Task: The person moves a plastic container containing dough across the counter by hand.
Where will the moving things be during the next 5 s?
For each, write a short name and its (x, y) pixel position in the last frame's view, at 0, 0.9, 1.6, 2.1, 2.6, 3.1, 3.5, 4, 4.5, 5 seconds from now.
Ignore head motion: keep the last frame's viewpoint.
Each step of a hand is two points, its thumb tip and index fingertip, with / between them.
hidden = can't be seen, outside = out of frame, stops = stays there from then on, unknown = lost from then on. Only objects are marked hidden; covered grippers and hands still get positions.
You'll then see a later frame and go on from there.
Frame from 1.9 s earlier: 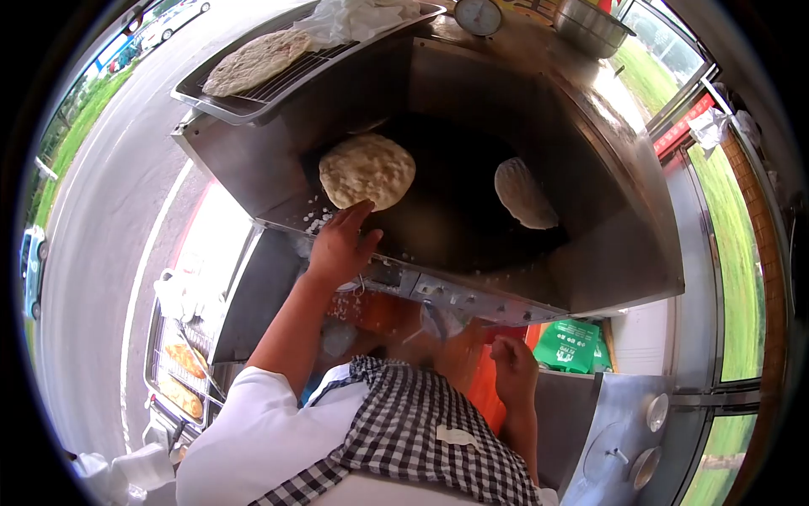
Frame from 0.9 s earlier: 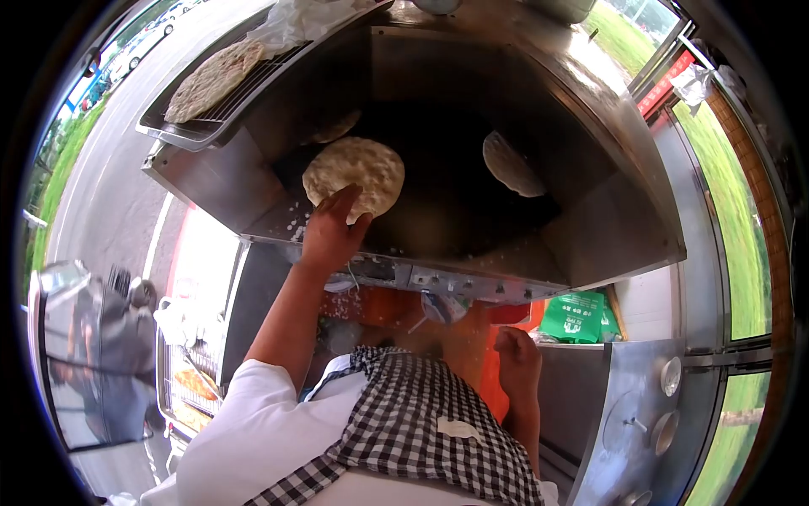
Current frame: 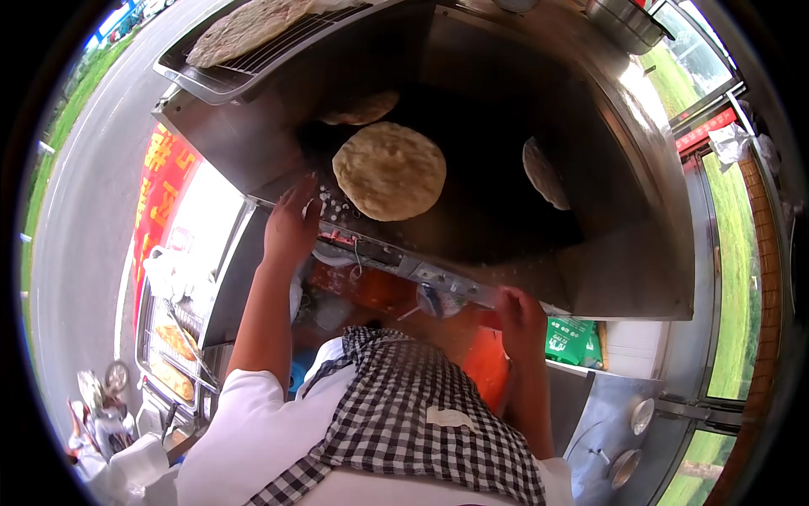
round flatbread: (389, 171) (400, 181) (408, 185) (458, 182) (481, 189) (506, 193) (506, 191) (527, 198) (547, 191) (547, 191)
round flatbread: (362, 109) (362, 109) (362, 109) (362, 109) (362, 109) (362, 109) (362, 109) (362, 109) (362, 109) (381, 145)
left hand: (317, 203)/(311, 179) (278, 282)/(271, 259) (284, 269)/(278, 244) (311, 258)/(311, 233) (382, 254)/(384, 224) (493, 197)/(492, 181) (504, 184)/(500, 167) (552, 220)/(554, 211) (482, 212)/(493, 190) (391, 153)/(371, 136)
right hand: (499, 298)/(503, 290) (427, 146)/(441, 139) (427, 156)/(434, 150) (503, 161)/(510, 155) (485, 204)/(495, 182) (487, 240)/(503, 218) (494, 248)/(510, 227) (514, 273)/(522, 256) (523, 293)/(527, 281) (491, 299)/(494, 288)

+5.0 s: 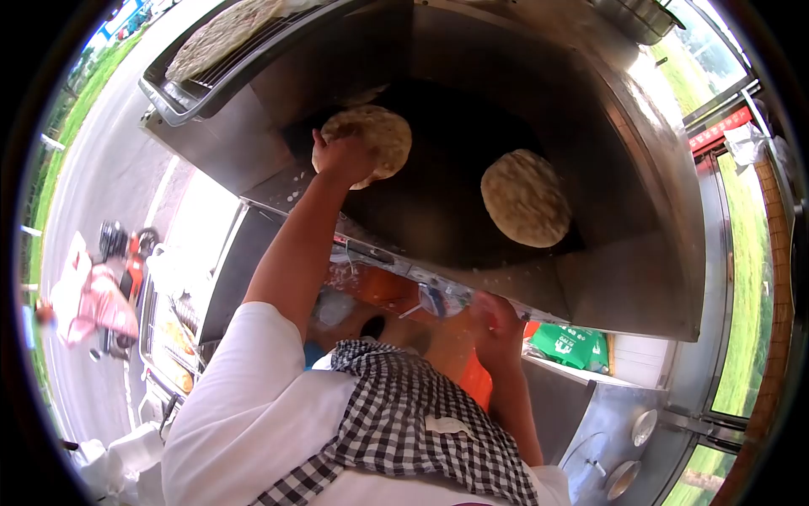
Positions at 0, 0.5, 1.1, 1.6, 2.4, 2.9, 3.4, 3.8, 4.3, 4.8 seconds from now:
round flatbread: (367, 144) (436, 201) (456, 210) (479, 218) stops
round flatbread: (363, 95) (363, 95) (363, 95) (363, 95) (363, 95) (363, 95) (363, 95) (341, 122) (364, 200) (372, 213)
left hand: (377, 153)/(359, 135) (438, 219)/(453, 190) (425, 228)/(435, 199) (335, 226)/(333, 204) (369, 255)/(367, 231) (370, 237)/(365, 211) (362, 170)/(353, 144) (376, 144)/(359, 125) (351, 256)/(358, 237) (328, 197)/(333, 190)
right hand: (474, 308)/(479, 296) (479, 329)/(485, 319) (489, 336)/(495, 324) (481, 326)/(487, 312) (495, 340)/(498, 328) (502, 345)/(506, 332) (473, 338)/(479, 326) (468, 349)/(474, 341) (456, 346)/(461, 337) (442, 341)/(449, 328)

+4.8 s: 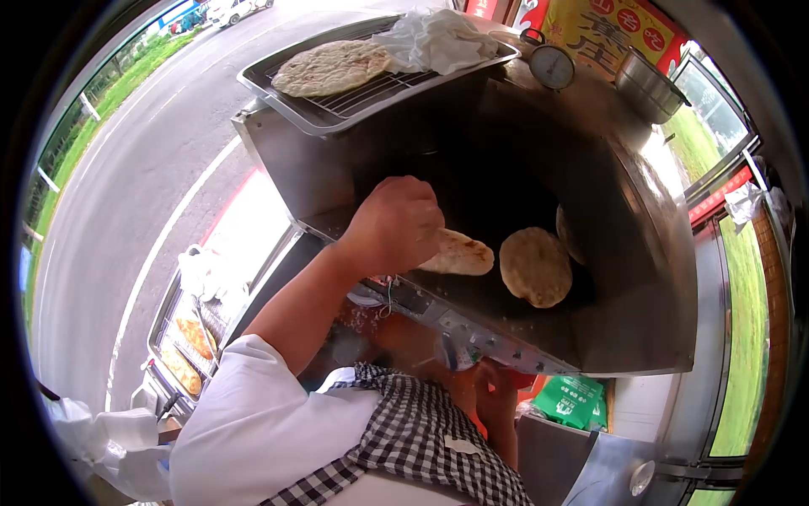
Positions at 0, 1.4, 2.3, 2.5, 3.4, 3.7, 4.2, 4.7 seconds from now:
round flatbread: (449, 252) (343, 68) stops
round flatbread: hidden (425, 164) (425, 164) (425, 164) (425, 164) (425, 164) (414, 169) (457, 244)
left hand: (426, 231)/(434, 226) (443, 268)/(450, 242) (457, 261)/(460, 235) (448, 271)/(447, 243) (420, 276)/(414, 250) (425, 233)/(417, 210) (434, 198)/(417, 181) (441, 251)/(441, 233)
right hand: (476, 373)/(482, 363) (489, 381)/(492, 373) (510, 379)/(513, 370) (511, 377)/(512, 372) (504, 386)/(506, 377) (496, 383)/(500, 374) (494, 397)/(494, 393) (495, 393)/(497, 385)

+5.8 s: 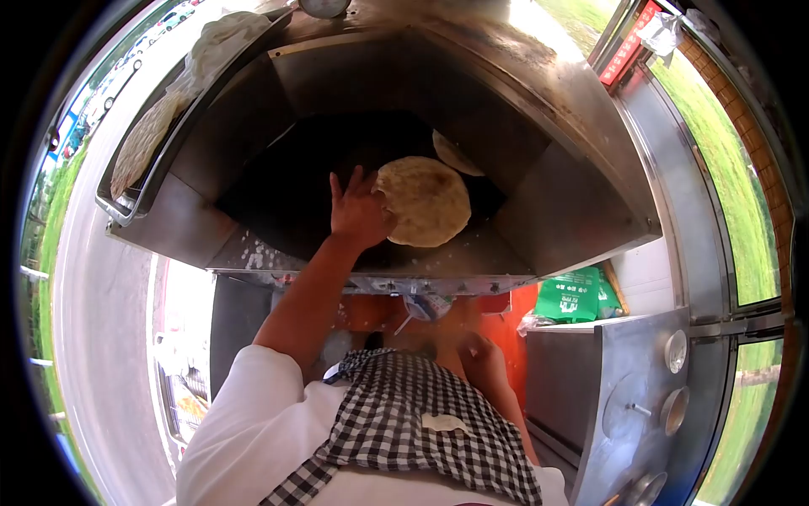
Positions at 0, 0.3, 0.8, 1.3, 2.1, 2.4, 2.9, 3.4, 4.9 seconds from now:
round flatbread: (421, 201) (421, 201) (428, 203) (428, 203) (428, 203) (444, 197) (441, 222) (403, 186) (346, 211)
left hand: (389, 217)/(383, 207) (393, 221)/(385, 210) (332, 280)/(323, 269) (304, 304)/(296, 294) (353, 301)/(349, 283) (445, 251)/(443, 223) (422, 258)/(424, 253) (379, 178)/(373, 171) (338, 233)/(329, 204)
right hand: (461, 344)/(463, 336) (466, 339)/(467, 330) (473, 348)/(471, 338) (439, 360)/(440, 350) (431, 404)/(437, 394) (468, 402)/(471, 392) (501, 389)/(503, 382) (491, 380)/(495, 371) (474, 375)/(476, 367)

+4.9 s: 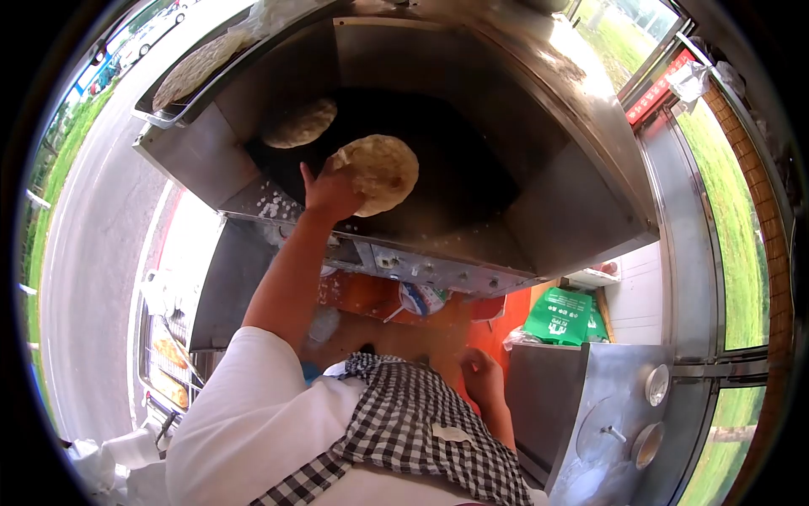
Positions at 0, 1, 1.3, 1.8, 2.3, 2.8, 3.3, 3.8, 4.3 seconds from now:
round flatbread: (373, 175) (344, 174) (345, 181) (345, 181) (345, 181) (375, 188) (383, 180) (402, 186) (401, 181)
left hand: (360, 196)/(356, 167) (333, 194)/(330, 174) (292, 203)/(287, 187) (263, 230)/(262, 219) (289, 245)/(284, 230) (367, 227)/(355, 206) (382, 203)/(366, 181) (376, 178)/(381, 159) (391, 190)/(402, 172)
right hand: (463, 360)/(465, 353) (447, 371)/(450, 368) (437, 374)/(442, 368) (411, 376)/(415, 371) (419, 377)/(425, 369) (473, 407)/(477, 400) (467, 394)/(470, 390) (450, 379)/(453, 376) (442, 379)/(447, 375)

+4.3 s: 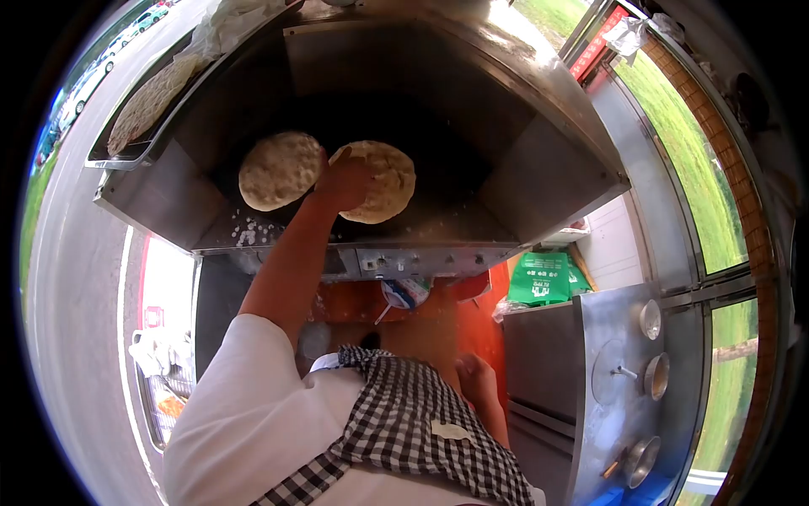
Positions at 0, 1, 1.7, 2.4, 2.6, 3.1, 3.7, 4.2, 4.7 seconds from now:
round flatbread: (372, 181) (383, 182) (418, 183) stops
left hand: (367, 191)/(373, 172) (379, 241)/(376, 222) (356, 334)/(347, 316) (371, 375)/(368, 359) (359, 391)/(355, 377) (334, 429)/(329, 427) (351, 473)/(345, 472) (345, 471)/(340, 471) (337, 458)/(333, 458)
right hand: (458, 361)/(461, 357) (462, 365)/(465, 363) (471, 380)/(472, 374) (469, 421)/(472, 414) (462, 434)/(467, 427) (476, 441)/(478, 434) (469, 436)/(471, 430) (439, 438)/(441, 433) (444, 438)/(446, 432)

